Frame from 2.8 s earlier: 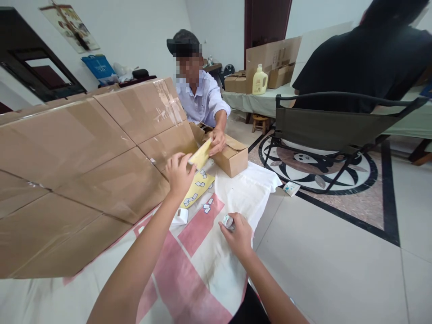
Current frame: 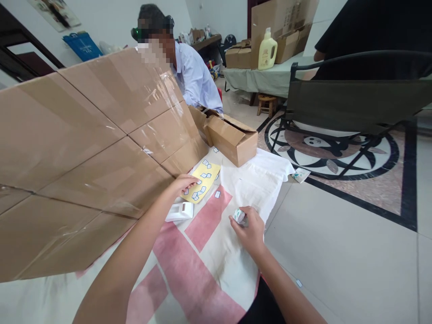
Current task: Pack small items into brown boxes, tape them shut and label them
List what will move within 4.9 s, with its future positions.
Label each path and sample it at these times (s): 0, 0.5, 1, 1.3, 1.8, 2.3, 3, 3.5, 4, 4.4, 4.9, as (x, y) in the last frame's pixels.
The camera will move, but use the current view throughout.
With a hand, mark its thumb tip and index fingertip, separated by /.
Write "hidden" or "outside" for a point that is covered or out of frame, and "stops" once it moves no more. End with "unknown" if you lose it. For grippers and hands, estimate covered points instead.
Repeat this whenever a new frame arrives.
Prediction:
small blue-edged sticker: (217, 194) (217, 194) (217, 194) (217, 194) (210, 189) hidden hidden hidden hidden hidden hidden
left hand: (200, 181)/(198, 184) (198, 177)/(193, 180) (199, 189)/(203, 188) (211, 188)/(214, 181) (212, 187)/(209, 185) (196, 178)/(192, 177) (210, 168)/(207, 168) (206, 167)/(202, 167) (217, 153)/(214, 155) (210, 167)/(205, 167) (190, 179)/(185, 176)

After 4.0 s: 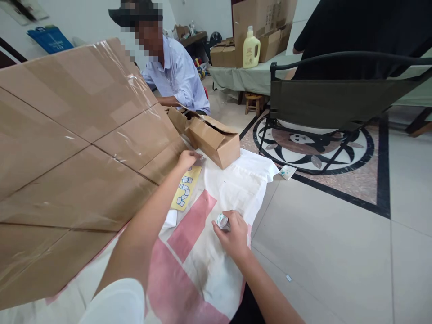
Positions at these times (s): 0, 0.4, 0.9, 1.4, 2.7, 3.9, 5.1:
left hand: (201, 155)/(198, 157) (195, 170)/(190, 170) (173, 184)/(169, 181) (177, 185)/(174, 182) unknown
right hand: (216, 220)/(221, 216) (216, 220)/(222, 217) (217, 220)/(222, 216) (217, 220)/(222, 216) (216, 220)/(222, 217) (217, 220)/(222, 216) (199, 164)/(195, 154)

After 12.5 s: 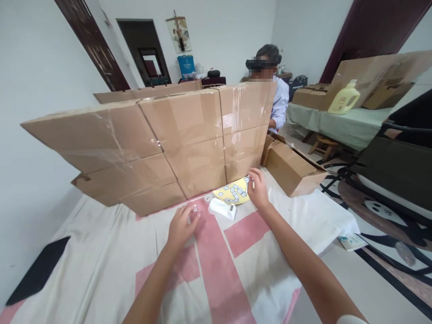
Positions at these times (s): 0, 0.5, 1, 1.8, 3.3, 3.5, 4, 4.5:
white charger cube: (194, 209) (182, 210) (167, 204) (130, 234) (150, 292) (155, 286) (179, 265) (185, 268)
white and green label roll: (209, 198) (195, 199) (173, 202) (176, 240) (178, 275) (184, 270) (205, 255) (212, 256)
left hand: (199, 218)/(199, 216) (177, 199)/(187, 209) (156, 194)/(168, 197) (137, 225)/(127, 243) (161, 282)/(169, 286) (165, 278)/(172, 283) (183, 263)/(186, 272) (198, 268)/(204, 270)
right hand: (251, 181)/(244, 174) (205, 201)/(205, 198) (174, 201)/(170, 193) (171, 232)/(168, 236) (185, 274)/(172, 246) (192, 273)/(179, 242) (208, 258)/(200, 231) (214, 257)/(206, 230)

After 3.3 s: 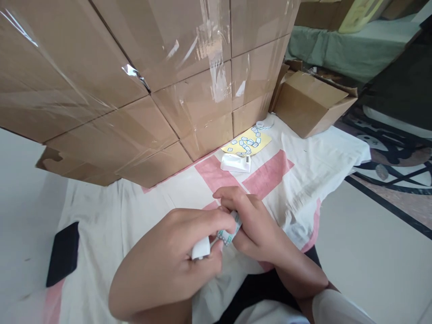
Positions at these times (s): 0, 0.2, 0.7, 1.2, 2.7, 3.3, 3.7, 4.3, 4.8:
white charger cube: (200, 248) (204, 242) (219, 218) (230, 220) (236, 218) (243, 215) (242, 211) (233, 207) (234, 210)
white and green label roll: (229, 228) (233, 222) (247, 204) (256, 202) (263, 189) (279, 196) (277, 194) (268, 193) (262, 191)
left hand: (214, 239)/(228, 240) (215, 234)/(229, 237) (227, 216)/(236, 223) (250, 216)/(258, 217) (261, 208)/(251, 219) (266, 203)/(261, 216) (264, 199)/(259, 212) (250, 196)/(250, 208) (253, 199)/(249, 213)
right hand: (232, 225)/(214, 201) (239, 223)/(219, 196) (249, 206)/(236, 182) (256, 204)/(245, 178) (264, 175)/(259, 173) (277, 180)/(277, 181) (276, 180)/(276, 181) (268, 175)/(269, 176) (262, 177)/(259, 177)

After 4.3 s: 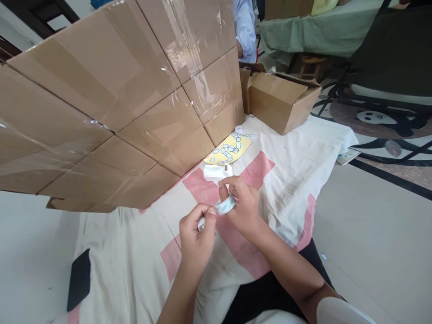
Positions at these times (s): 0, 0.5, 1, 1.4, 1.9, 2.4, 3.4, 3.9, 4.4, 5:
white charger cube: (201, 222) (202, 224) (197, 223) (191, 230) (192, 232) (183, 248) (182, 227) (190, 241) (195, 237) (193, 249)
white and green label roll: (225, 205) (223, 203) (219, 203) (227, 196) (216, 211) (215, 227) (201, 228) (203, 236) (205, 233) (205, 245)
left hand: (211, 210)/(213, 222) (215, 213)/(213, 227) (208, 215)/(205, 227) (203, 221)/(206, 236) (212, 225)/(208, 220) (201, 238)/(199, 247) (187, 231)/(186, 216) (192, 247)/(198, 225) (202, 243)/(203, 220) (205, 249)/(202, 248)
right hand: (226, 187)/(223, 189) (224, 189)/(217, 191) (218, 185)/(218, 186) (212, 180)/(218, 184) (195, 202)/(201, 200) (194, 222)/(180, 219) (194, 227)/(196, 219) (194, 244)/(189, 226) (202, 235)/(192, 219) (209, 248)/(198, 231)

